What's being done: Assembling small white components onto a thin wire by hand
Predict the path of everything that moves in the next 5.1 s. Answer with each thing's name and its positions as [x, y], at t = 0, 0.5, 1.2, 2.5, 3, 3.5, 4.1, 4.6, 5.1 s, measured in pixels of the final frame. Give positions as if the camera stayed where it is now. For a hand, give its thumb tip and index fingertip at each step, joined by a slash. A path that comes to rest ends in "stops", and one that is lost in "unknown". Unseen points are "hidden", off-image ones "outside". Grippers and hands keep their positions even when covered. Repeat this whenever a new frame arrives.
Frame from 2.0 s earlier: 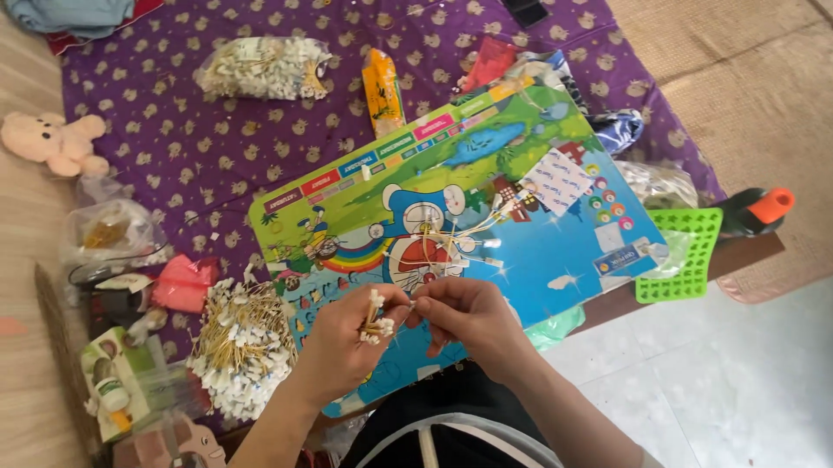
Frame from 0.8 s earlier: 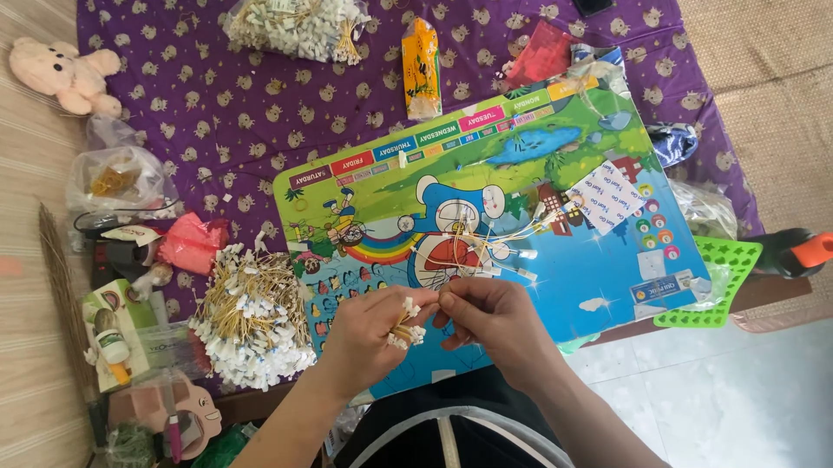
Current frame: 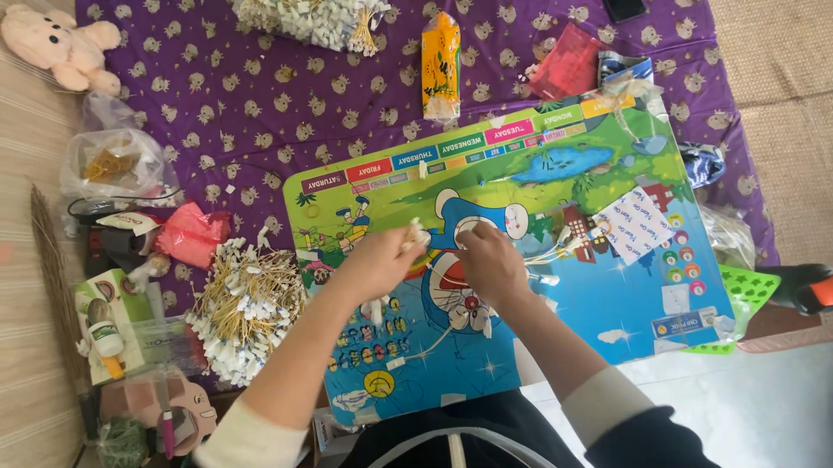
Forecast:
bundle of gold wires with white tips: [414, 239] [455, 224] [450, 322] [421, 344] [366, 313] [365, 297] [475, 277] [481, 274] [452, 295]
left hand: [420, 253]/[418, 259] [450, 232]/[451, 228] [477, 327]/[466, 336] [464, 363]/[481, 356] [392, 315]/[403, 345] [371, 306]/[368, 308] [472, 289]/[468, 282] [481, 290]/[473, 273] [474, 305]/[469, 307]
right hand: [459, 248]/[454, 244] [520, 233]/[517, 224] [491, 333]/[497, 301] [488, 364]/[470, 353] [521, 274]/[519, 266] [430, 271]/[429, 266] [568, 284]/[567, 274] [530, 301]/[527, 291] [481, 303]/[469, 301]

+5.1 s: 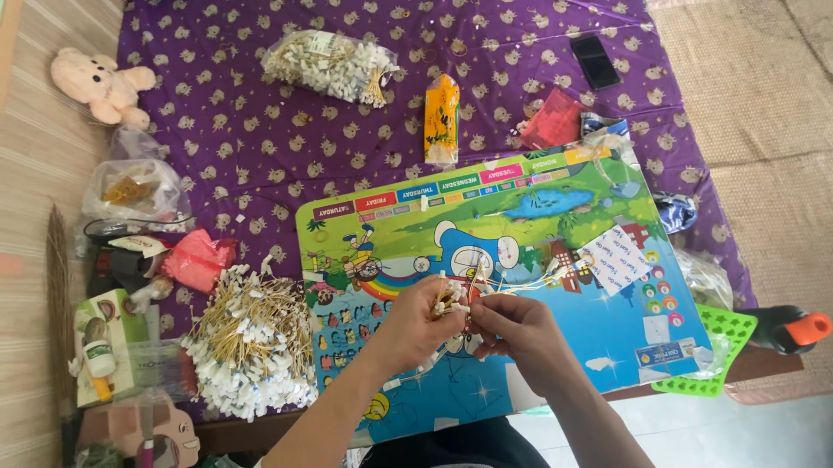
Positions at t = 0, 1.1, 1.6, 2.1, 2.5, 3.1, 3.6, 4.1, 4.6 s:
bundle of gold wires with white tips: [448, 302] [433, 339] [427, 353] [427, 323] [443, 231] [458, 221] [426, 281] [437, 319] [436, 318]
left hand: [467, 309]/[463, 313] [450, 340]/[463, 321] [439, 347]/[458, 328] [447, 351]/[458, 322] [457, 248]/[445, 245] [477, 239]/[465, 234] [468, 300]/[471, 289] [462, 328]/[473, 312] [450, 328]/[474, 306]
right hand: [473, 309]/[462, 310] [471, 329]/[466, 307] [465, 333]/[448, 331] [451, 345]/[441, 343] [495, 273]/[494, 269] [487, 260]/[489, 256] [494, 290]/[491, 276] [481, 317]/[468, 318] [480, 315]/[464, 315]

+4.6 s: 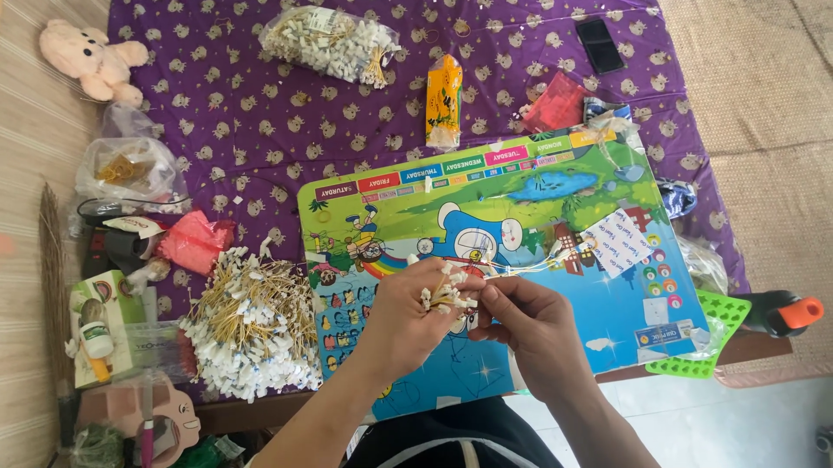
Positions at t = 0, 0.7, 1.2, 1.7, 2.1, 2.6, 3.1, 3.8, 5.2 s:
bundle of gold wires with white tips: [445, 294] [445, 300] [448, 301] [493, 216] [516, 235] [479, 236] [404, 257] [425, 297] [484, 256]
left hand: [459, 304]/[484, 282] [466, 308]/[483, 283] [469, 330]/[475, 314] [491, 232]/[493, 220] [499, 231]/[505, 235] [491, 253]/[477, 248] [431, 259]/[442, 256] [433, 303]/[450, 291] [475, 267]/[474, 258]
right hand: [488, 292]/[472, 292] [486, 295]/[468, 293] [476, 322]/[465, 321] [522, 267]/[519, 259] [526, 270]/[529, 272] [496, 250]/[490, 252] [453, 265]/[441, 257] [459, 297]/[447, 298] [496, 280]/[494, 275]

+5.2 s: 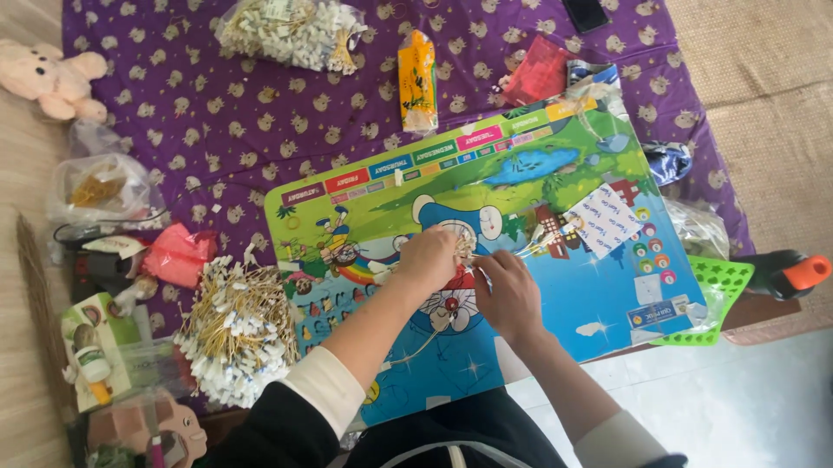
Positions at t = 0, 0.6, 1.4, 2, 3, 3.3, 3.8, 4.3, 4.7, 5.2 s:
bundle of gold wires with white tips: [463, 247] [451, 250] [431, 301] [424, 323] [399, 262] [456, 215] [511, 225] [432, 247] [447, 342] [411, 368]
left hand: [455, 260]/[454, 250] [448, 264]/[442, 255] [448, 307]/[454, 287] [439, 330]/[444, 306] [409, 272]/[410, 288] [463, 233]/[452, 222] [499, 224]/[494, 225] [449, 267]/[447, 260] [451, 357]/[464, 330] [427, 362]/[437, 341]
right hand: [476, 273]/[473, 268] [522, 241]/[517, 233] [472, 309]/[476, 278] [467, 310]/[457, 313] [486, 270]/[478, 264] [466, 270]/[460, 259] [476, 266]/[476, 266] [504, 260]/[503, 260] [484, 330]/[480, 324] [456, 338]/[448, 344]

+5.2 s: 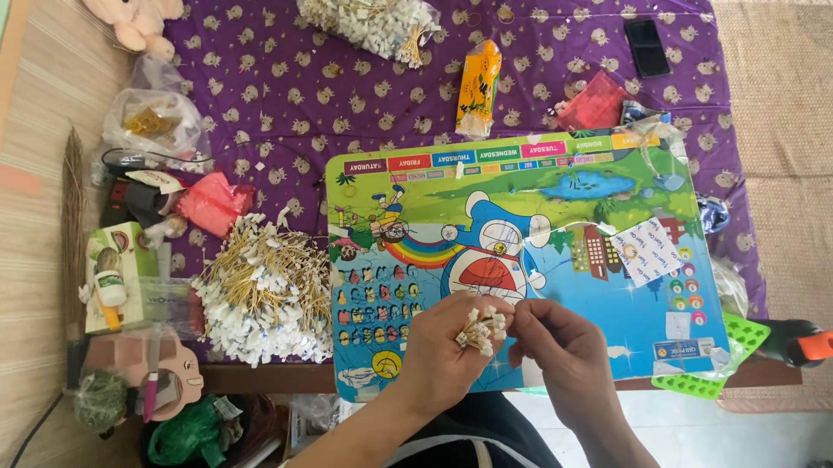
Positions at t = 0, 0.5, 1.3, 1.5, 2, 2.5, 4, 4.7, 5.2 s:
bundle of gold wires with white tips: [482, 330] [480, 340] [453, 347] [457, 343] [460, 261] [507, 264] [445, 287] [459, 287] [474, 311]
left hand: [498, 328]/[512, 310] [497, 350]/[500, 329] [490, 359]/[491, 347] [479, 365]/[487, 359] [467, 273]/[470, 273] [497, 268]/[504, 264] [477, 291]/[486, 276] [485, 296]/[495, 285] [495, 299]/[512, 290]
right hand: [520, 316]/[506, 321] [521, 337]/[527, 302] [503, 352]/[489, 353] [494, 364]/[482, 367] [542, 244]/[543, 243] [525, 239]/[527, 238] [505, 281]/[493, 279] [512, 293]/[497, 300] [515, 294]/[497, 305]

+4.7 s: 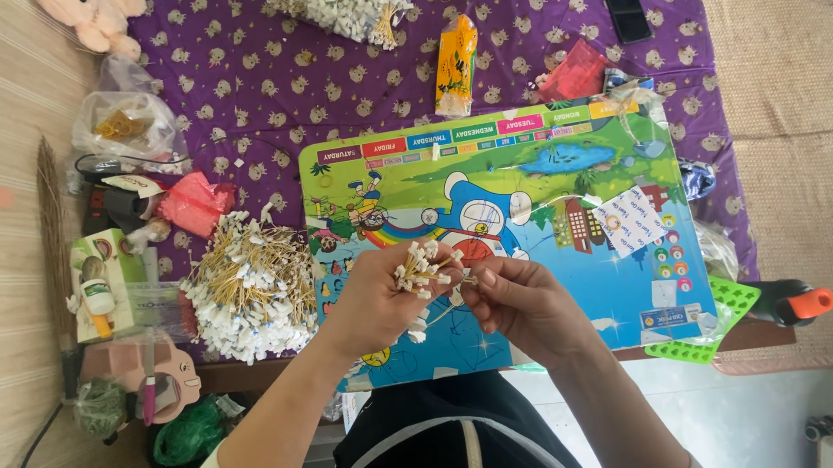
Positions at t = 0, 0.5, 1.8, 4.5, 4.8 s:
bundle of gold wires with white tips: [420, 270] [433, 294] [423, 228] [393, 139] [389, 194]
left hand: [448, 278]/[458, 266] [455, 280]/[470, 270] [426, 242]/[428, 242] [410, 130]/[414, 141] [401, 193]/[412, 176]
right hand: [480, 273]/[466, 281] [481, 273]/[465, 286] [523, 216]/[518, 210] unknown

